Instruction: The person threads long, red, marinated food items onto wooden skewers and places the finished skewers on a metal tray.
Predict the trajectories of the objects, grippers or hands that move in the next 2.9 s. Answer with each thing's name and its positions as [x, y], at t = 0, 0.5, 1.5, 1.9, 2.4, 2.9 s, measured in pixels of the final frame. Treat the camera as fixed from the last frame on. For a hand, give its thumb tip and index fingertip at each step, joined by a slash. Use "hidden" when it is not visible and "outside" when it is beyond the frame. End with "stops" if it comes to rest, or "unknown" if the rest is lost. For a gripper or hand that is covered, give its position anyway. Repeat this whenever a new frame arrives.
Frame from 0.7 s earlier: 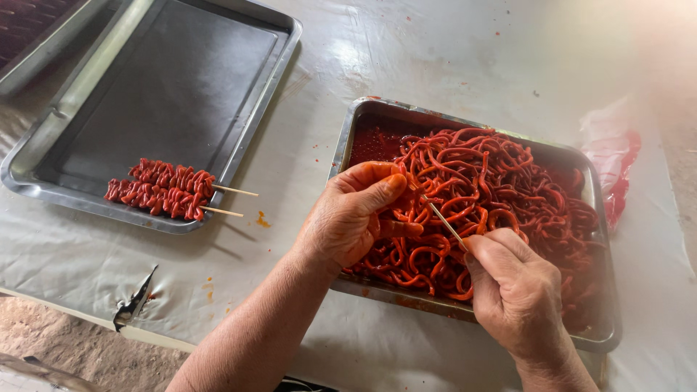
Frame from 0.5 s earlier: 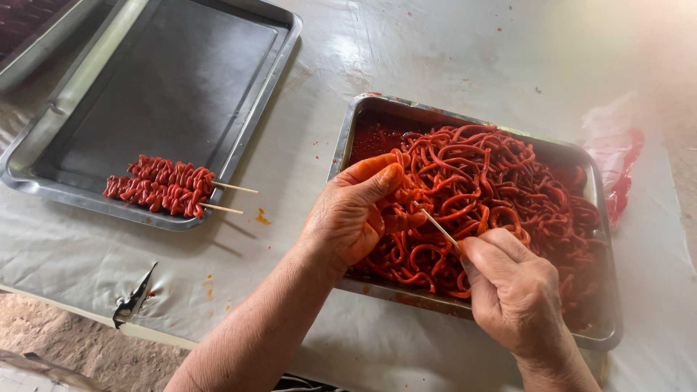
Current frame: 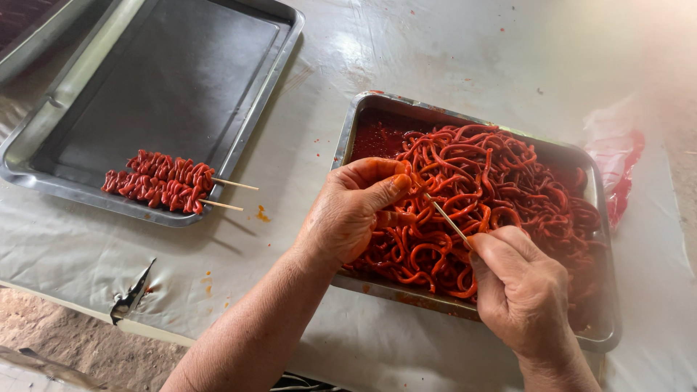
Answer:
red marinated food strand: [417, 189] [422, 195] [417, 199] [419, 203] stops
left hand: [403, 177]/[409, 170] [408, 184]/[412, 176] [411, 189]/[411, 177] [419, 199]/[419, 174] [399, 176]/[416, 181] [406, 186]/[420, 183]

